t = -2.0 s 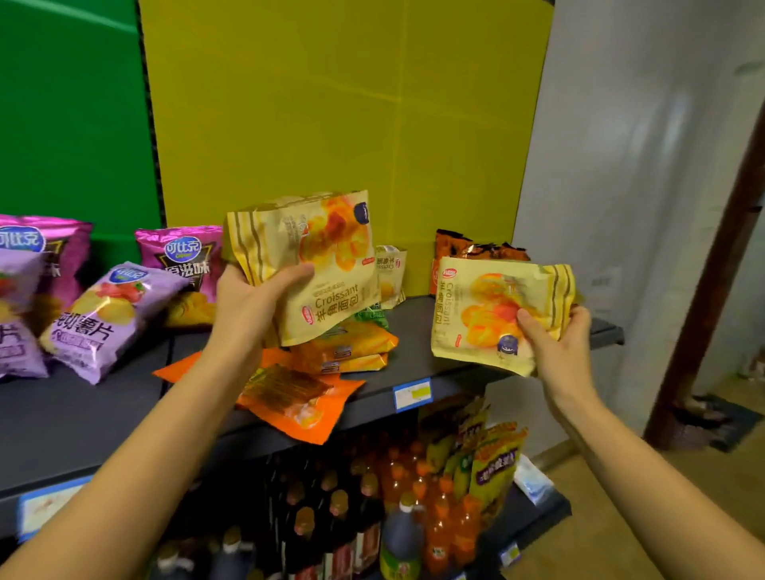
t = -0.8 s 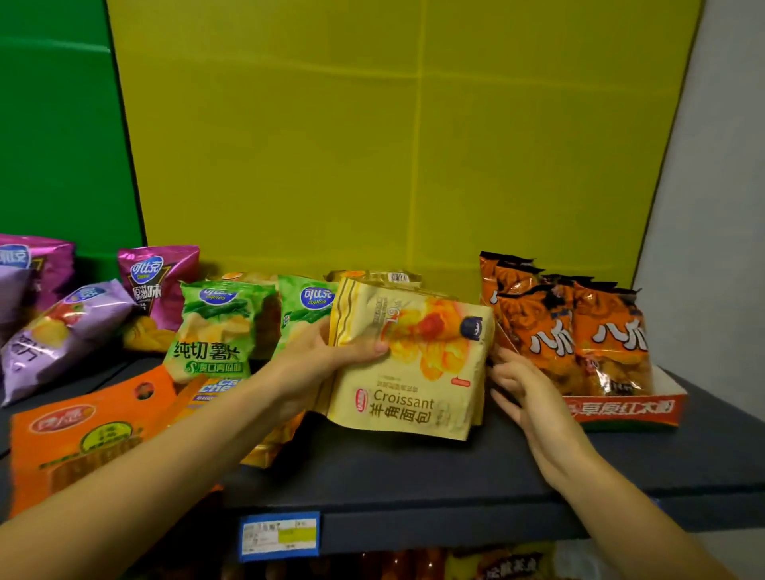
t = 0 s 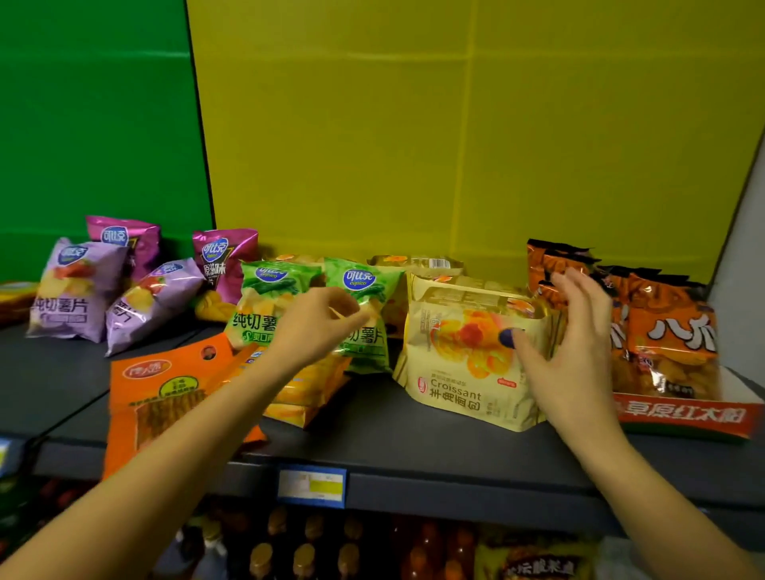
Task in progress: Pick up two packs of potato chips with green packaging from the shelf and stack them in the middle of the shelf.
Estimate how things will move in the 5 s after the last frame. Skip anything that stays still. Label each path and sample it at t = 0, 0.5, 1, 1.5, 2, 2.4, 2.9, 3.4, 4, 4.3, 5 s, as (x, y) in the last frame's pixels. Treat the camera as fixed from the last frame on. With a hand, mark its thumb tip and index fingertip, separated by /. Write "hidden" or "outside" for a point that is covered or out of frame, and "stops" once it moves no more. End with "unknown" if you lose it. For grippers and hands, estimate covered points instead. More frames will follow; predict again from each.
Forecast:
yellow croissant pack: (473, 359) (494, 358) stops
green potato chip bag: (269, 301) (282, 304) (283, 304) (174, 222) (24, 274) (44, 308) (36, 309) (55, 307) (42, 304) (62, 300) (36, 297)
green potato chip bag: (362, 311) (345, 308) (356, 309) (280, 223) (133, 262) (94, 321) (102, 327) (106, 319) (126, 311) (125, 303) (122, 309)
left hand: (372, 312)/(360, 312) (278, 312)/(250, 309) (273, 318)/(268, 306) (172, 246)/(143, 222) (8, 288)/outside outside/(23, 306) outside/(34, 272) outside/(51, 289) outside/(55, 302) (23, 303)/(54, 285) outside/(27, 273)
right hand: (512, 324)/(547, 270) (334, 305)/(378, 271) (327, 318)/(374, 305) (254, 242)/(306, 226) (88, 268)/(161, 260) (59, 317)/(113, 319) (55, 295)/(133, 297) (83, 294)/(114, 292) (102, 286)/(135, 289) (93, 278)/(161, 278) (99, 288)/(165, 285)

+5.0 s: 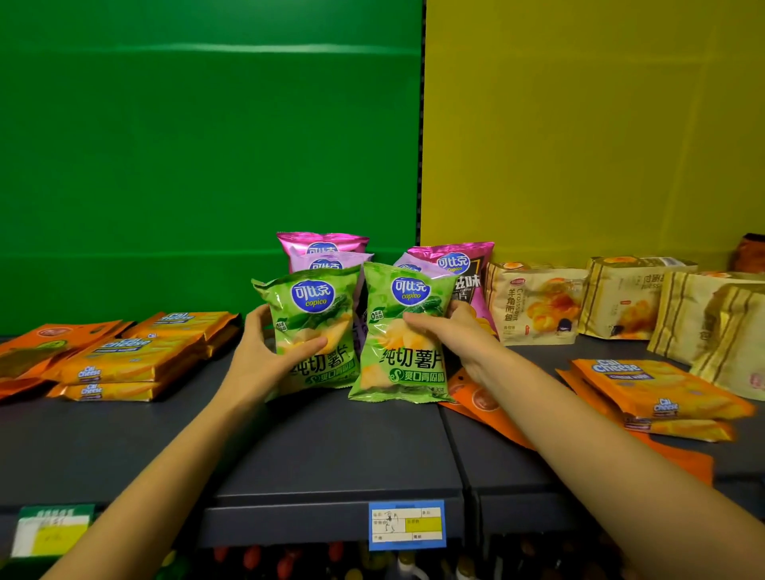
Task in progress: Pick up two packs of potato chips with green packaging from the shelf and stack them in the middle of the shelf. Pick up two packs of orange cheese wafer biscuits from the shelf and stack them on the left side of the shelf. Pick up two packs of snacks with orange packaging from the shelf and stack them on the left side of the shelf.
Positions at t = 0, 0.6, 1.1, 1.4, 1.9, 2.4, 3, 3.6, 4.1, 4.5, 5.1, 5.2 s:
orange cheese wafer pack: (657, 387) (657, 387) (661, 388) (678, 373) (550, 308) (247, 316) (167, 273) (193, 310) (180, 314) stops
orange cheese wafer pack: (655, 425) (655, 425) (655, 425) (628, 388) (410, 362) outside (33, 354) (127, 349) (140, 344) (128, 345) stops
orange snack stick packet: (646, 452) (646, 452) (646, 452) (646, 452) (646, 452) (646, 452) (646, 452) (646, 452) (646, 452) (646, 452) (646, 452) (570, 443)
left hand: (327, 343)/(281, 301) (558, 365)/(541, 373) (602, 387)/(581, 379) (643, 387)/(603, 344) (399, 375)/(358, 345) outside (13, 353)/(10, 345) (100, 338)/(93, 344) (110, 337)/(124, 342) (54, 340)/(69, 342) (211, 458)/(207, 458) (274, 454)/(271, 450)
right hand: (401, 312)/(433, 303) (642, 334)/(661, 341) (677, 379)/(693, 399) (698, 370)/(700, 375) (579, 300)/(584, 310) (275, 312)/(272, 324) (189, 278)/(183, 281) (190, 308)/(226, 312) (177, 318)/(181, 326) (199, 350)/(207, 337) (568, 467)/(563, 452) (592, 454)/(602, 434)

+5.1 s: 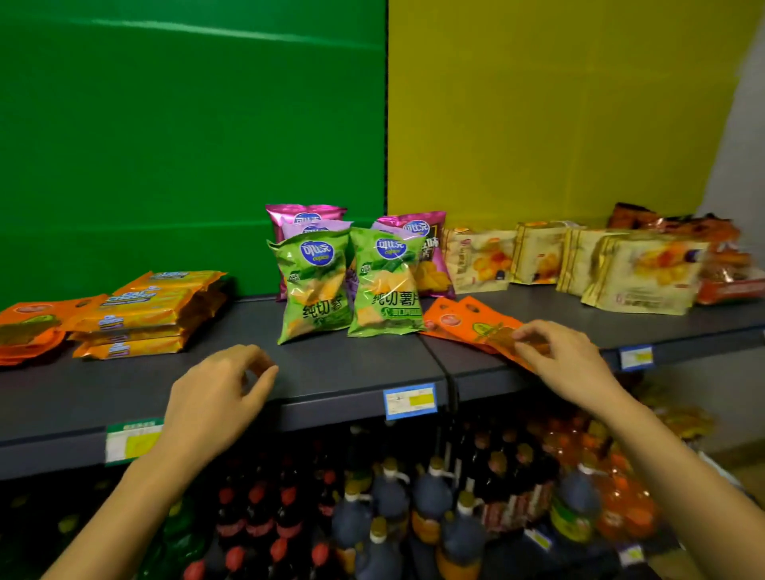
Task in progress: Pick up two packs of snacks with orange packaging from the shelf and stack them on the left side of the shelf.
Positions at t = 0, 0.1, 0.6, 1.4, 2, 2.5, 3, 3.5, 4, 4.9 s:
orange snack stick packet: (496, 331) (510, 340) (504, 343) (514, 337) (527, 289) (345, 301) (130, 292) (76, 237) (49, 281) (52, 330)
orange snack stick packet: (454, 324) (454, 324) (454, 324) (481, 338) (480, 293) (108, 378) outside outside (8, 341) (30, 364)
left hand: (278, 363)/(271, 365) (321, 357)/(316, 358) (455, 339)/(440, 344) (505, 331)/(476, 327) (495, 295)/(475, 264) (88, 403)/(14, 360) outside outside outside outside
right hand: (514, 345)/(510, 339) (527, 337)/(532, 328) (526, 338)/(551, 347) (557, 306)/(546, 319) (583, 266)/(566, 265) (387, 272)/(378, 283) (152, 269)/(141, 277) (75, 223)/(73, 233) (11, 278)/(40, 274) (37, 304)/(75, 308)

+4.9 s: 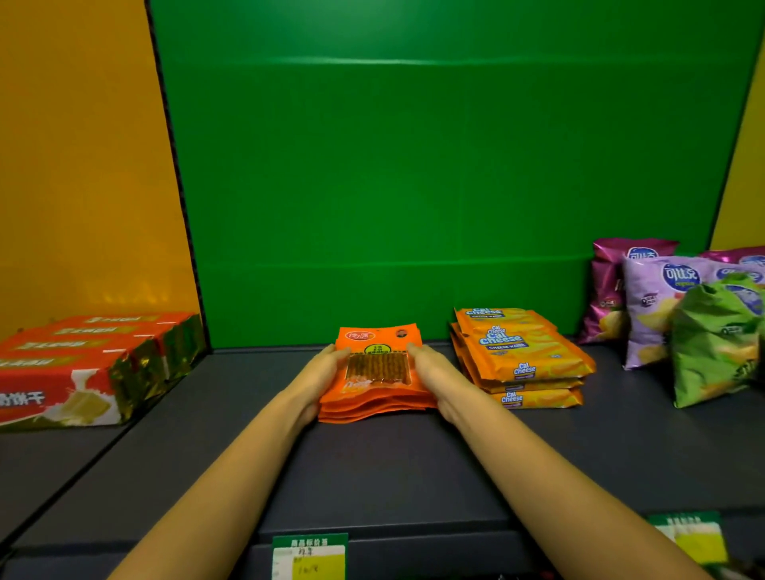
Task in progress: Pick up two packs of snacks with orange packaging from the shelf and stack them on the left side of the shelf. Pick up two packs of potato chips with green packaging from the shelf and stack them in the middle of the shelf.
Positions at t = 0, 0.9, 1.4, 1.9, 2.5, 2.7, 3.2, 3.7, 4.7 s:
green potato chip bag: (714, 343) (714, 343) (714, 343) (714, 343) (714, 343) (714, 343) (720, 335) (715, 325) (745, 327)
orange snack stick packet: (378, 365) (372, 363) (400, 346) stops
left hand: (353, 350)/(361, 349) (346, 364)/(340, 351) (414, 369)/(414, 367) (709, 457)/(675, 441) outside/(702, 364) outside/(693, 345) outside/(713, 341) outside/(697, 313) outside/(722, 319)
right hand: (407, 342)/(413, 345) (400, 341)/(402, 346) (623, 396)/(599, 371) outside outside outside outside outside outside

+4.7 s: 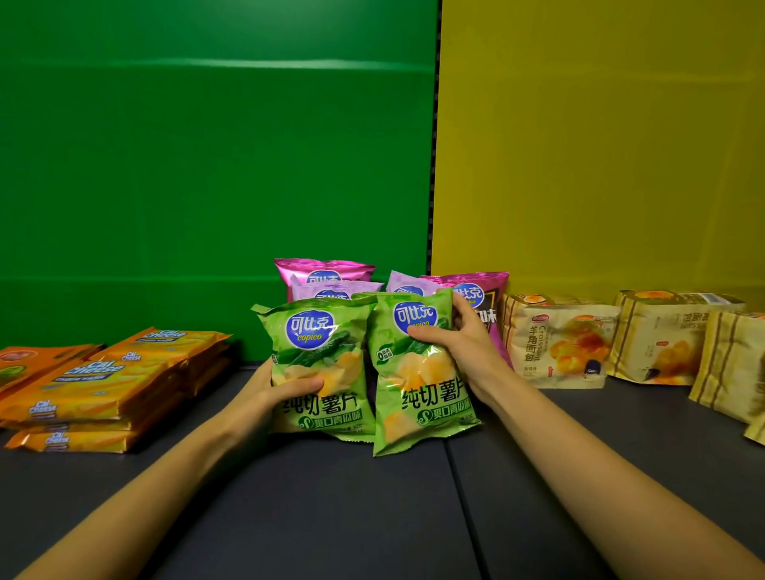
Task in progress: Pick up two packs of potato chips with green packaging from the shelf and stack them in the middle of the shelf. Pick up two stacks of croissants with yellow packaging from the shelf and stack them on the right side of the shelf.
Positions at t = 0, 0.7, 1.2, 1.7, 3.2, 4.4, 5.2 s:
yellow croissant pack: (758, 428) (758, 428) (758, 428) (758, 428) (758, 428) outside outside
yellow croissant pack: (732, 362) (732, 362) (732, 362) (732, 362) (732, 362) (753, 339) (639, 390)
green potato chip bag: (318, 368) (326, 379) (335, 374) (337, 377) (271, 356) stops
green potato chip bag: (418, 368) (491, 376) (462, 370) (438, 378) (436, 406) stops
left hand: (327, 400)/(333, 355) (332, 393)/(326, 357) (340, 389)/(330, 354) (346, 395)/(327, 357) (683, 441)/(636, 427) outside/(758, 354) (637, 385)/(612, 349)
right hand: (406, 334)/(427, 295) (484, 349)/(474, 295) (463, 331)/(495, 300) (435, 339)/(481, 306) outside outside outside

